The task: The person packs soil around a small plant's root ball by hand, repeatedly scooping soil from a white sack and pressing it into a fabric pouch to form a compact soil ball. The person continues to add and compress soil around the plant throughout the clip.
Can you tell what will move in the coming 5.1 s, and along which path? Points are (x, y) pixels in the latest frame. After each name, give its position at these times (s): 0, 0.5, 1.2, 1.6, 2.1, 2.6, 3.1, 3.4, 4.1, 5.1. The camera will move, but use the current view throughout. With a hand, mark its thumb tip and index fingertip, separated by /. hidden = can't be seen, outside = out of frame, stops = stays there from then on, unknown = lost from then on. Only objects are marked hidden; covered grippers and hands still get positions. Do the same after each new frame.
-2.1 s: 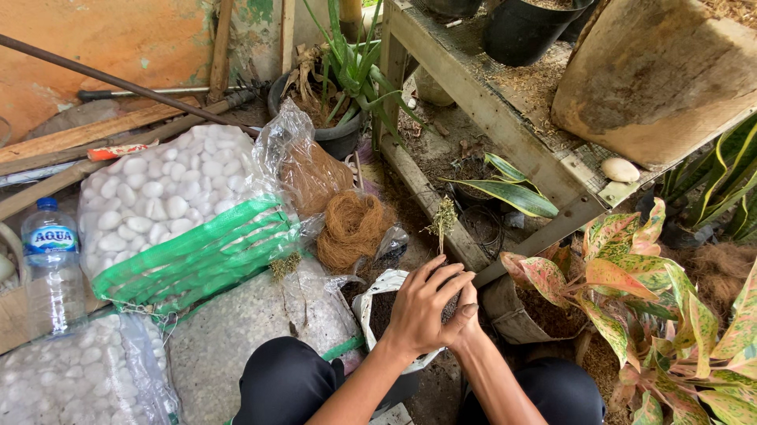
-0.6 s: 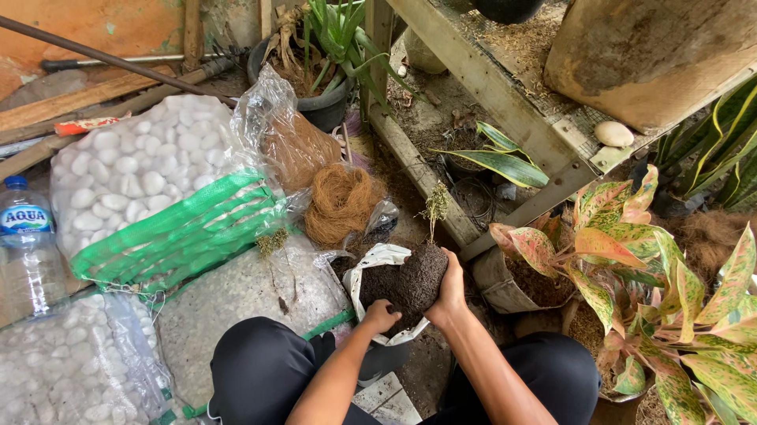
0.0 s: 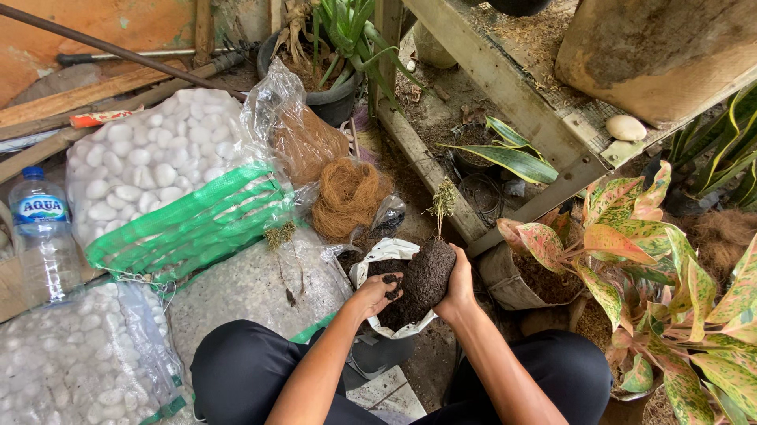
left hand: (393, 285)/(400, 278) (390, 276)/(396, 275) (397, 293)/(395, 295) (395, 300)/(399, 271) (404, 293)/(396, 293) (390, 276)/(389, 292) (394, 276)/(395, 292) (396, 293)/(399, 294) (395, 273)/(401, 286) (401, 256)/(411, 251)

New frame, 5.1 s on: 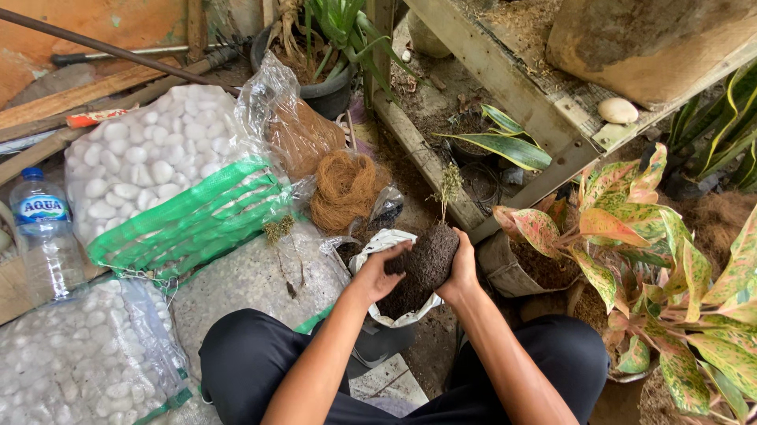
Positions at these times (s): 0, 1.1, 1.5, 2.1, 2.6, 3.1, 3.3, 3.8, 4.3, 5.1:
left hand: (399, 246)/(408, 242) (405, 212)/(422, 210) (441, 236)/(416, 211) (393, 202)/(406, 205) (428, 214)/(425, 214) (414, 207)/(431, 212) (412, 205)/(426, 214) (412, 209)/(420, 212) (405, 203)/(425, 212) (407, 205)/(430, 215)
right hand: (456, 228)/(431, 234) (452, 226)/(427, 225) (452, 233)/(443, 235) (453, 230)/(425, 230) (454, 244)/(435, 240) (453, 239)/(429, 240) (447, 240)/(425, 241) (449, 240)/(427, 241) (447, 237)/(423, 239) (445, 235)/(420, 237)

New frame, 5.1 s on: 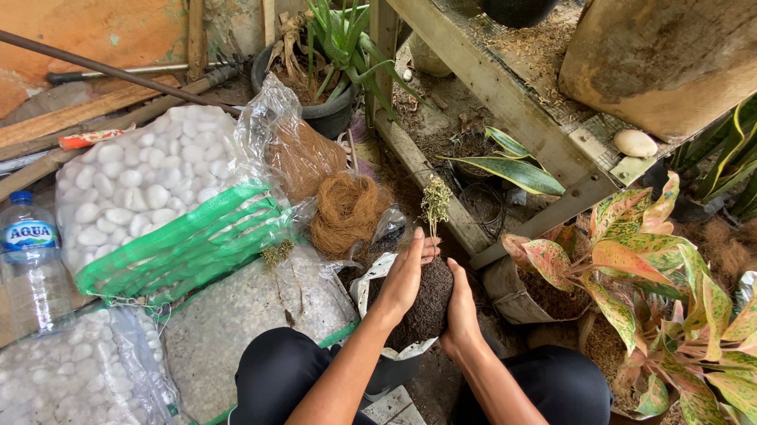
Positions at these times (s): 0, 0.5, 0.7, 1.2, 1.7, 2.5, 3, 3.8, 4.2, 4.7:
left hand: (416, 233)/(438, 240) (419, 227)/(428, 231) (424, 232)/(429, 234) (416, 228)/(422, 226) (433, 238)/(431, 235) (431, 241)/(415, 227) (409, 229)/(426, 226) (418, 231)/(417, 221) (403, 226)/(420, 226) (414, 236)/(416, 229)
right hand: (454, 263)/(427, 264) (451, 265)/(425, 265) (455, 268)/(435, 262) (453, 262)/(426, 262) (452, 270)/(449, 266) (459, 263)/(446, 255) (463, 256)/(430, 257) (461, 258)/(431, 261) (460, 254)/(428, 258) (465, 259)/(437, 256)

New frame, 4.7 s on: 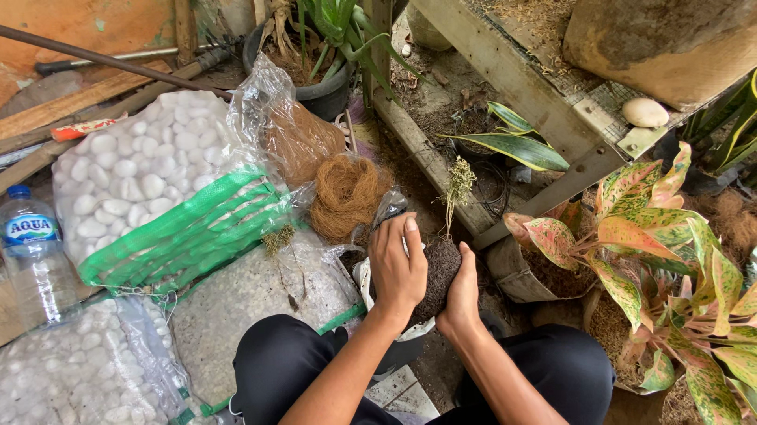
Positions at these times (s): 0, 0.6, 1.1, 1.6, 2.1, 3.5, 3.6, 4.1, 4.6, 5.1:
soil ball with small plant: (434, 275) (435, 271) (433, 270) (434, 270) (434, 268) (432, 259) (423, 252) (414, 252) (431, 261) (428, 260)
left hand: (409, 223)/(412, 216) (412, 223)/(421, 219) (414, 227)/(417, 214) (433, 236)/(415, 215) (450, 254)/(435, 222) (424, 236)/(439, 231) (396, 223)/(425, 224) (372, 216)/(413, 219) (411, 237)/(412, 206) (418, 232)/(411, 208)
right hand: (464, 245)/(435, 243) (462, 244)/(432, 244) (458, 244)/(429, 241) (461, 249)/(443, 245) (463, 247)/(439, 243) (472, 237)/(425, 247) (482, 232)/(420, 238) (471, 224)/(432, 232) (457, 225)/(423, 228) (449, 227)/(422, 230)

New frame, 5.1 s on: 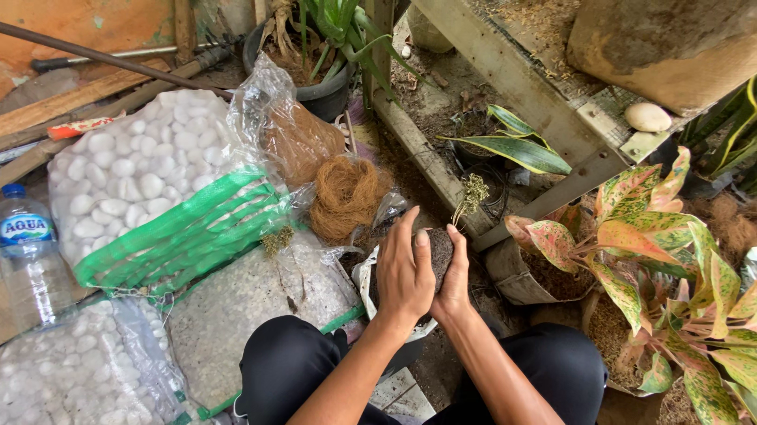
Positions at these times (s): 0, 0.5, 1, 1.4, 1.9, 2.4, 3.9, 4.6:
soil ball with small plant: (431, 261) (436, 263) (427, 272) (432, 267) (430, 271) (428, 273) (416, 273) (419, 268)
left hand: (421, 233)/(414, 209) (418, 227)/(421, 210) (410, 220)/(408, 214) (397, 213)/(414, 201) (411, 229)/(431, 210) (398, 223)/(430, 203) (396, 221)/(399, 224) (386, 218)/(405, 231)
right hand: (451, 228)/(424, 231) (458, 229)/(433, 233) (450, 236)/(432, 242) (458, 227)/(432, 235) (450, 232)/(431, 241) (448, 232)/(423, 238) (455, 225)/(444, 213) (452, 238)/(414, 243)

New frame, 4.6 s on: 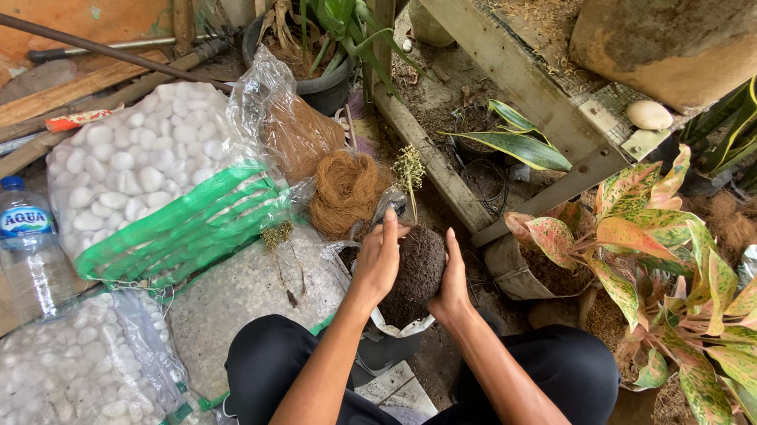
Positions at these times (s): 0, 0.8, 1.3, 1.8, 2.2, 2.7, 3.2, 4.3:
soil ball with small plant: (418, 263) (437, 262) (433, 264) (431, 265) (435, 263) (437, 262) (459, 255) (456, 257)
left hand: (385, 213)/(404, 226) (402, 285)/(393, 257) (418, 299)/(404, 268) (409, 291)/(405, 274) (400, 277)/(400, 266) (400, 274)/(396, 273) (412, 288)/(402, 285) (398, 255)/(396, 263)
right hand: (451, 233)/(413, 239) (470, 232)/(434, 235) (465, 233)/(428, 237) (461, 234)/(426, 240) (466, 235)/(431, 240) (467, 233)/(433, 238) (492, 229)/(454, 227) (490, 230)/(454, 230)

